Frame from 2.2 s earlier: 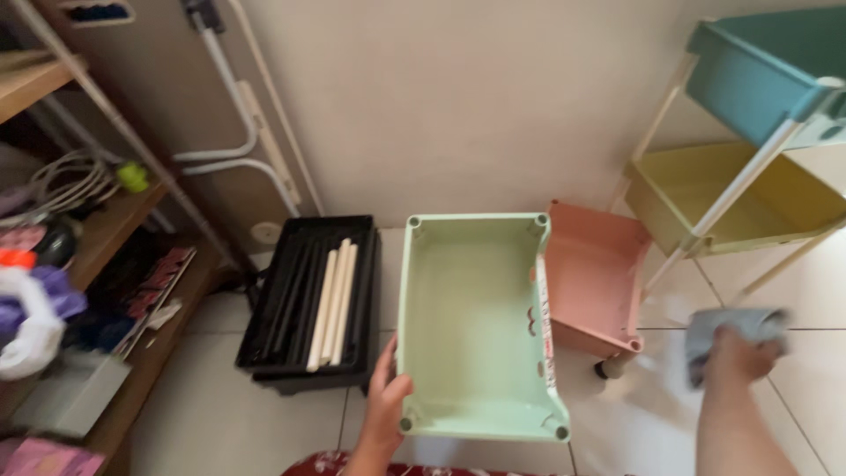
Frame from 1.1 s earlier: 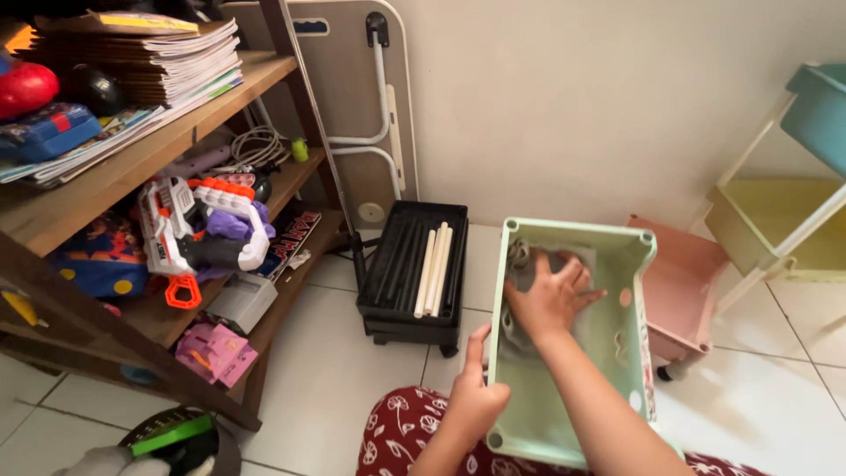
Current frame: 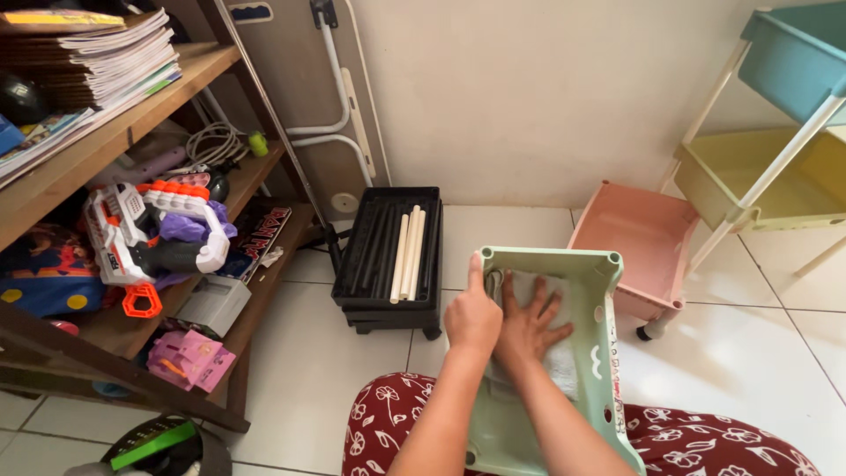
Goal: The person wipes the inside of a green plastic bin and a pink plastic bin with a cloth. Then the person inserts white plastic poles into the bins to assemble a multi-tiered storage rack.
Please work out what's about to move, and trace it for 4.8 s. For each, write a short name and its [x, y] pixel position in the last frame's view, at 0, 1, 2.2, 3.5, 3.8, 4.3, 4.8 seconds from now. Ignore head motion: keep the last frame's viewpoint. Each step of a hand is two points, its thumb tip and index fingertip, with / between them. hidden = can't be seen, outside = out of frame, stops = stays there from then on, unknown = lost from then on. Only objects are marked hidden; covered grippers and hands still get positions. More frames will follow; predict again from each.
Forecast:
grey cloth: [537, 333] [524, 337] [521, 351] [532, 333] [530, 329] [529, 331] [517, 332]
right hand: [483, 315]/[508, 274] [491, 302]/[495, 271] [477, 303]/[483, 282] [520, 294]/[560, 282] [489, 310]/[507, 278] [483, 310]/[487, 279] [476, 299]/[485, 270]

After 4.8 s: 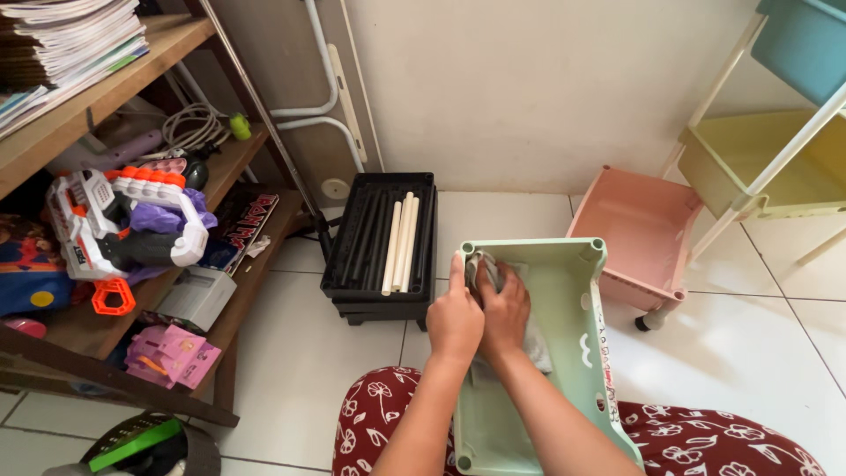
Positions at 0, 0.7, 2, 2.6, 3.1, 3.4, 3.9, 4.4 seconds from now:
light green plastic bin: [535, 354] [534, 358] [538, 365] [542, 344] [515, 351] [511, 361] [516, 363] [506, 357]
grey cloth: [513, 328] [526, 336] [577, 444] [605, 434] [611, 361] [615, 314] [576, 404] [509, 286]
left hand: [469, 288]/[455, 252] [471, 299]/[458, 257] [467, 320]/[447, 266] [465, 295]/[458, 232] [455, 289]/[467, 224] [477, 295]/[489, 237] [478, 296]/[491, 243] [457, 293]/[460, 232]
right hand: [470, 293]/[479, 262] [479, 312]/[473, 291] [493, 460]/[494, 454] [544, 423]/[560, 409] [529, 348]/[533, 335] [539, 295]/[545, 286] [516, 371]/[521, 364] [524, 272]/[551, 257]

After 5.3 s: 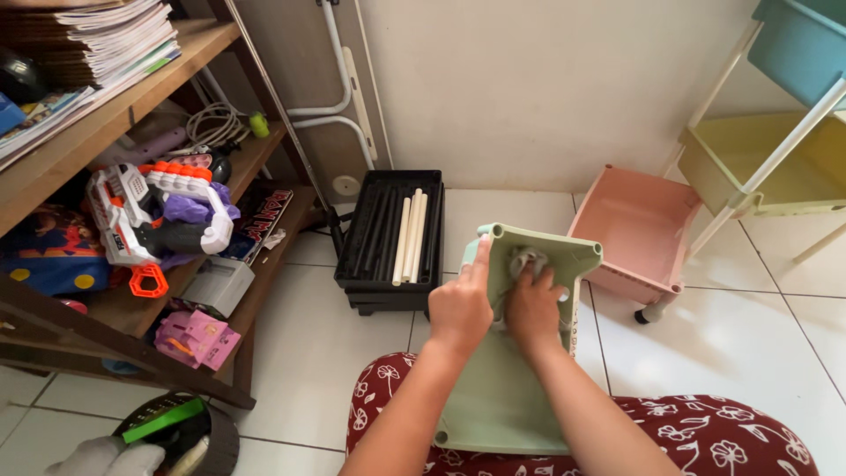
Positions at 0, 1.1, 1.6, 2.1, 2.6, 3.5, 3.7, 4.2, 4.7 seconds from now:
light green plastic bin: [513, 341] [517, 339] [506, 343] [508, 342] [509, 345] [500, 285] [483, 228] [512, 149] [496, 173]
grey cloth: [527, 275] [473, 422] [503, 299] [514, 390] [495, 434] [554, 307] [627, 250] [615, 286] [562, 298]
left hand: [473, 288]/[480, 236] [464, 289]/[458, 238] [454, 291]/[451, 242] [452, 290]/[445, 246] [454, 292]/[448, 247] [432, 254]/[420, 246] [418, 224]/[408, 226] [487, 176]/[468, 180] [492, 206]/[478, 207]
right hand: [514, 292]/[531, 261] [452, 374]/[455, 340] [504, 281]/[517, 270] [506, 365]/[516, 356] [455, 420]/[467, 414] [485, 267]/[483, 268] [561, 183]/[552, 182] [618, 254]/[609, 263] [557, 274]/[552, 279]

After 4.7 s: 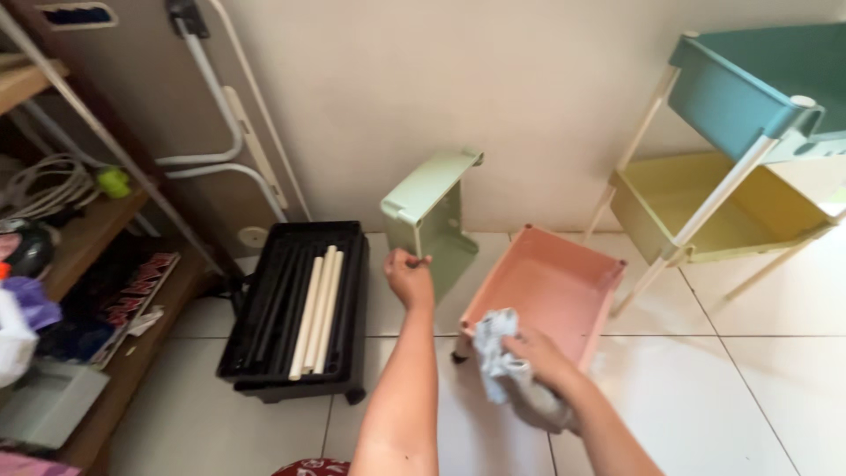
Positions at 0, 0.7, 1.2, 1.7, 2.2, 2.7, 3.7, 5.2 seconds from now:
pink plastic bin with wheels: [549, 297] [521, 379] [472, 386] [455, 373] [446, 395] [445, 386] [442, 374] [434, 341]
grey cloth: [513, 368] [512, 396] [522, 376] [492, 422] [518, 368] [503, 416] [574, 359] [506, 351]
left hand: [430, 259]/[413, 263] [423, 355]/[437, 333] [427, 365]/[432, 350] [423, 350]/[423, 340] [423, 355]/[423, 344] [418, 352]/[418, 346] stops
right hand: [506, 341]/[502, 343] [513, 349]/[509, 350] [494, 342]/[510, 337] [439, 401]/[434, 388] [496, 348]/[502, 339] [448, 415]/[447, 389] [533, 334]/[539, 328] [496, 320]/[501, 309]

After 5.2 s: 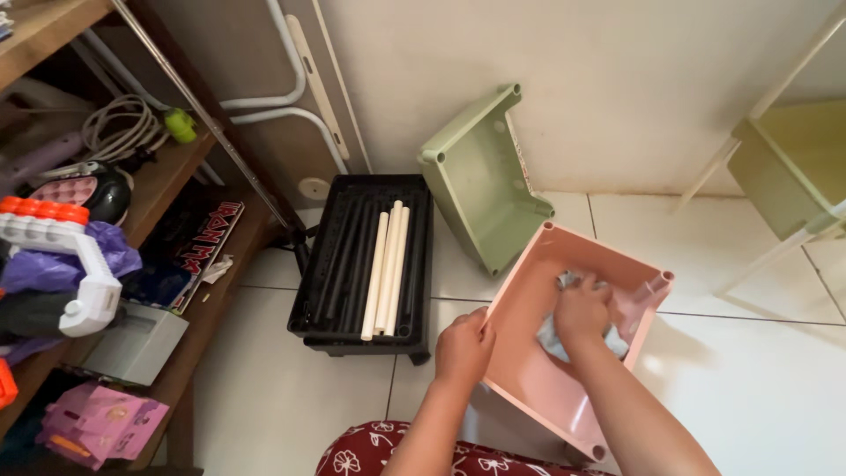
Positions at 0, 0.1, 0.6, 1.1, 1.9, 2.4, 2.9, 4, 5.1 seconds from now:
pink plastic bin with wheels: [572, 333] [570, 330] [571, 316] [575, 334] [577, 339] [577, 339] [577, 336] [536, 330] [532, 339]
grey cloth: [576, 328] [571, 322] [572, 353] [593, 324] [592, 344] [582, 351] [568, 371] [588, 329] [580, 344]
left hand: [488, 322]/[487, 312] [488, 323]/[487, 310] [486, 320]/[485, 309] [488, 325]/[486, 308] [486, 326]/[482, 312] [488, 324]/[485, 309] [490, 325]/[488, 314] [639, 293]/[634, 274] [625, 300]/[628, 284]
right hand: [567, 294]/[572, 282] [561, 288]/[563, 276] [512, 345]/[499, 335] [568, 294]/[562, 280] [600, 312]/[612, 308] [589, 311]/[605, 309] [566, 329]/[575, 329] [624, 343]/[646, 302] [619, 341]/[638, 302]

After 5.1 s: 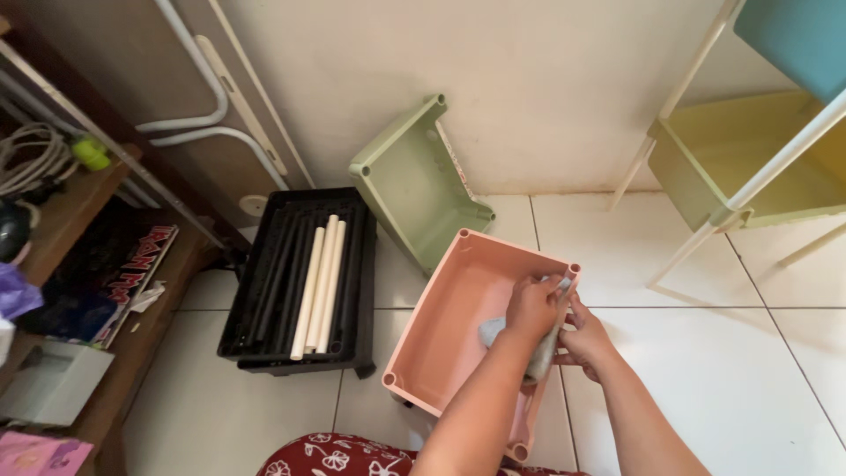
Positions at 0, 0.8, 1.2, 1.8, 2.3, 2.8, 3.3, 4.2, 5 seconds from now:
light green plastic bin: [420, 182] [420, 182] [420, 182] [420, 182] [420, 182] [422, 178] [483, 150] [487, 213] [441, 245]
pink plastic bin with wheels: [478, 337] [562, 287] [496, 240] [237, 227] [278, 238] [288, 254] [313, 266] [460, 296] [435, 336]
grey cloth: [529, 337] [465, 360] [449, 399] stops
left hand: [558, 293]/[561, 278] [423, 311]/[421, 294] [358, 339]/[360, 321] [163, 371]/[195, 355] [183, 354]/[211, 346] [180, 360]/[207, 351] [207, 371]/[224, 367] [410, 292]/[402, 302] [375, 335]/[372, 313]
right hand: [557, 333]/[575, 294] [634, 288]/[667, 242] [588, 199]/[592, 191] [416, 206]/[420, 202] [361, 177]/[385, 119] [384, 164]/[409, 152] [499, 168]/[506, 135] [534, 291]/[505, 257] [487, 335]/[459, 302]

